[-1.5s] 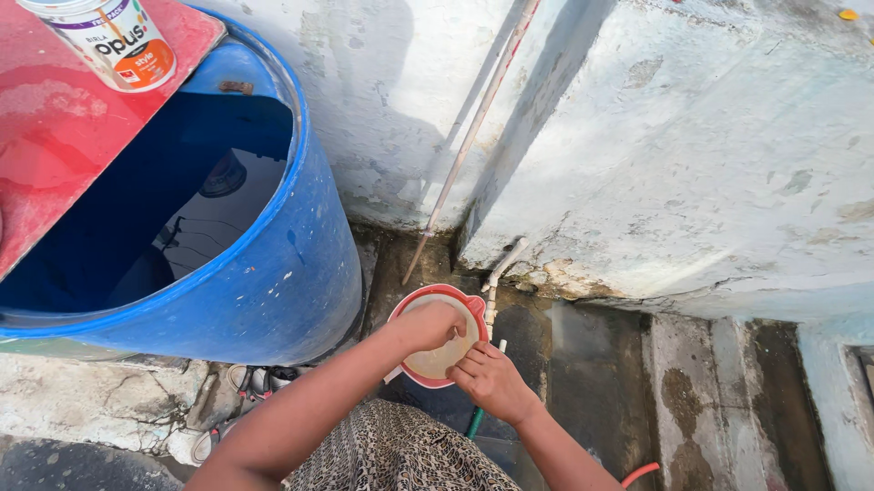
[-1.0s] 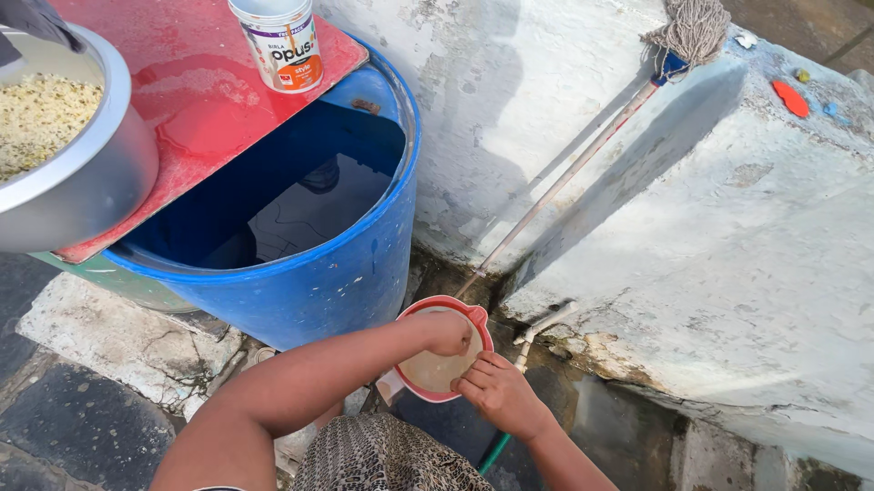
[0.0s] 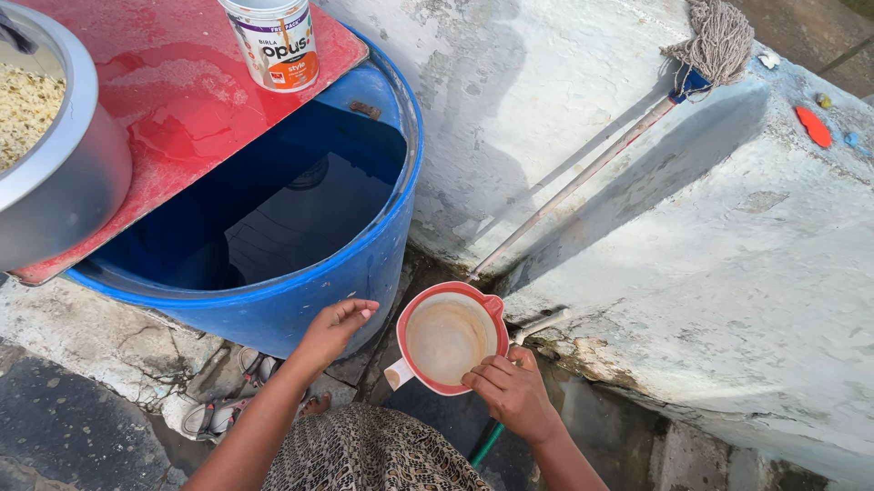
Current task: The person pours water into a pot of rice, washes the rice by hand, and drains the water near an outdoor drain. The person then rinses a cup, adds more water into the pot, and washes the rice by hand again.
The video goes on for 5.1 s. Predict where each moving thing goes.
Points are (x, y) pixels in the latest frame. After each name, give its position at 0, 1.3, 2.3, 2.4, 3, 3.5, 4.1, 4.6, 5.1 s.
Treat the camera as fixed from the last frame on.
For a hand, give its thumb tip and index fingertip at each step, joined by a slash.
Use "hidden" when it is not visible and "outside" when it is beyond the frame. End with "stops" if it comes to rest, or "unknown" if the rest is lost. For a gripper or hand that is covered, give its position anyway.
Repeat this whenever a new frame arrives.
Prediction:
translucent plastic jug with red rim: (452, 338) hidden hidden hidden outside outside outside stops
small white paint tub with orange label: (275, 38) (275, 38) (275, 38) (275, 38) (275, 38) (275, 38) (275, 38) (271, 137) (280, 244)
left hand: (367, 311)/(377, 308) (52, 207)/(59, 200) (111, 119)/(127, 114) (116, 125)/(130, 117) (64, 173)/(67, 141) (173, 341)/(165, 303) (183, 319)/(183, 285) (75, 336)/(76, 318) (51, 334)/(43, 310)
right hand: (482, 385)/(467, 378) (389, 308)/(364, 289) (32, 80)/outside outside (211, 46)/(193, 32) (269, 113)/(245, 89) (284, 53)/outside (310, 133)/(312, 115) (316, 210)/(324, 210)

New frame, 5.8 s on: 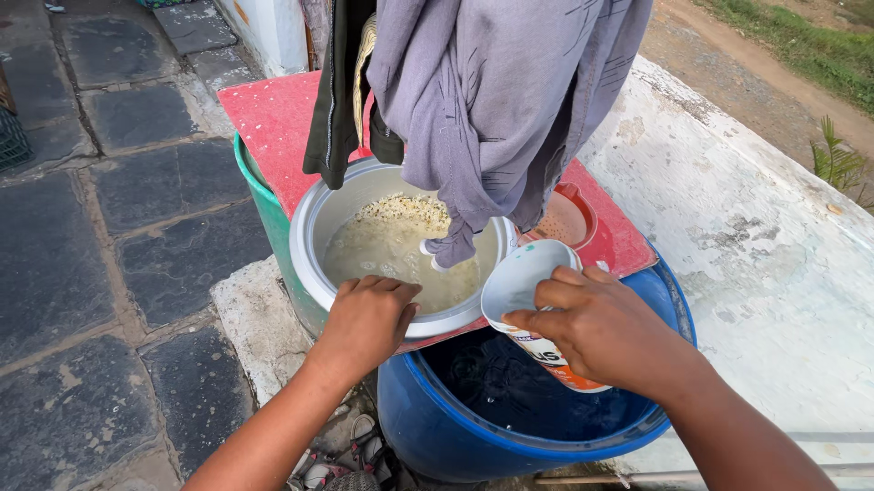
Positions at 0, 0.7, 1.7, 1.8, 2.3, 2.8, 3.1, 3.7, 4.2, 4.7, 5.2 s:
small white paint tub with orange label: (546, 314) (541, 246) (576, 202) stops
silver metal pot of rice: (402, 248) (402, 248) (409, 249) (395, 254) (427, 378) (545, 386) (559, 378) (572, 382) (575, 371) (577, 384) (574, 374)
left hand: (412, 308)/(417, 287) (405, 304)/(404, 282) (312, 244)/(311, 225) (305, 256)/(297, 227) (311, 396)/(294, 346) (445, 398)/(431, 343) (461, 376)/(455, 327) (475, 394)/(466, 334) (474, 383)/(464, 327) (476, 387)/(471, 331) (473, 374)/(471, 321)
right hand: (559, 339)/(505, 319) (536, 271)/(504, 252) (505, 261)/(510, 260) (494, 270)/(492, 255) (558, 386)/(557, 359) (671, 429)/(673, 392) (637, 435)/(607, 390) (512, 400)/(486, 384) (597, 460)/(569, 387) (514, 403)/(486, 380) (552, 463)/(567, 451)

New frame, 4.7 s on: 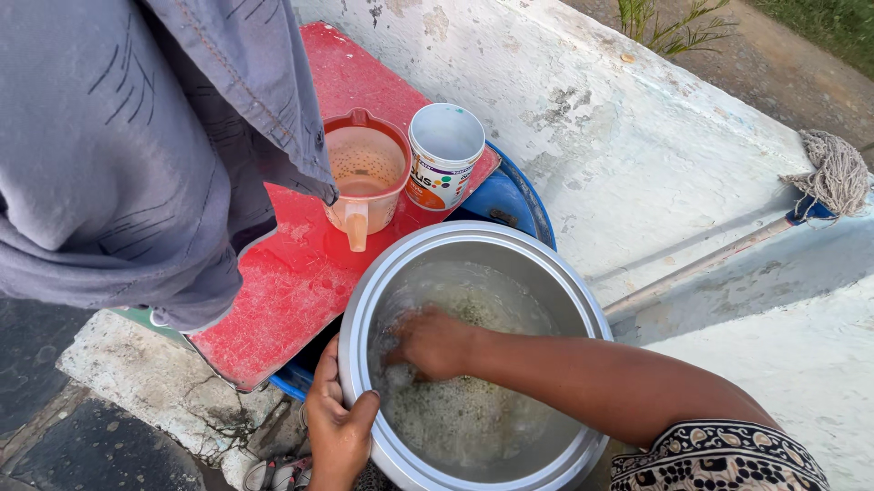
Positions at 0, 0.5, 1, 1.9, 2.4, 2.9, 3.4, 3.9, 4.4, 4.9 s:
silver metal pot of rice: (474, 360) (466, 356) (462, 367) (456, 365) (467, 375) (461, 369) (460, 374) (461, 377) (469, 377) (458, 372)
left hand: (372, 395)/(352, 332) (362, 386)/(346, 325) (356, 380)/(340, 322) (356, 387)/(332, 324) (360, 385)/(342, 324) (359, 378)/(339, 317) (361, 390)/(342, 325) (362, 391)/(345, 328) (368, 390)/(347, 329) (356, 387)/(338, 325)
right hand: (423, 380)/(389, 365) (473, 421)/(485, 400) (444, 343)/(417, 305) (466, 345)/(473, 303) (403, 381)/(377, 361) (462, 395)/(458, 338) (458, 406)/(437, 379) (455, 306)/(430, 273) (429, 413)/(416, 399) (433, 348)/(448, 354)

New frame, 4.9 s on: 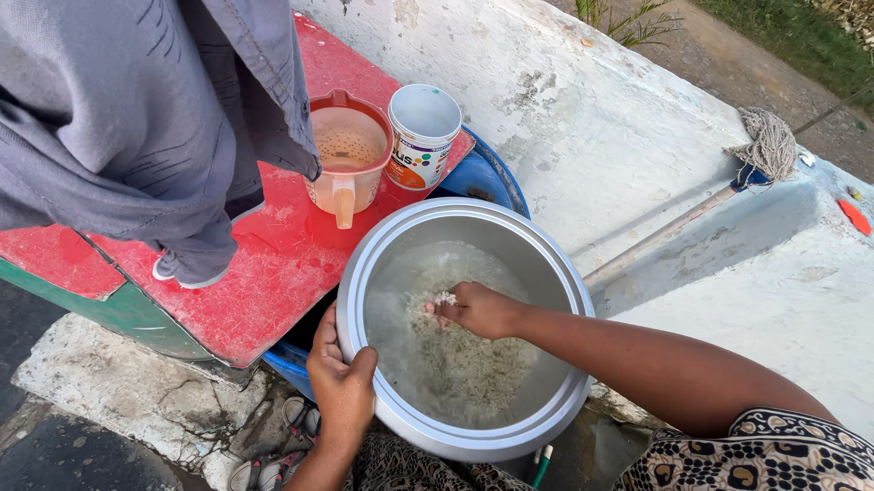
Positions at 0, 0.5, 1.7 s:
right hand: (434, 320)/(446, 326) (419, 347)/(391, 335) (428, 285)/(448, 278)

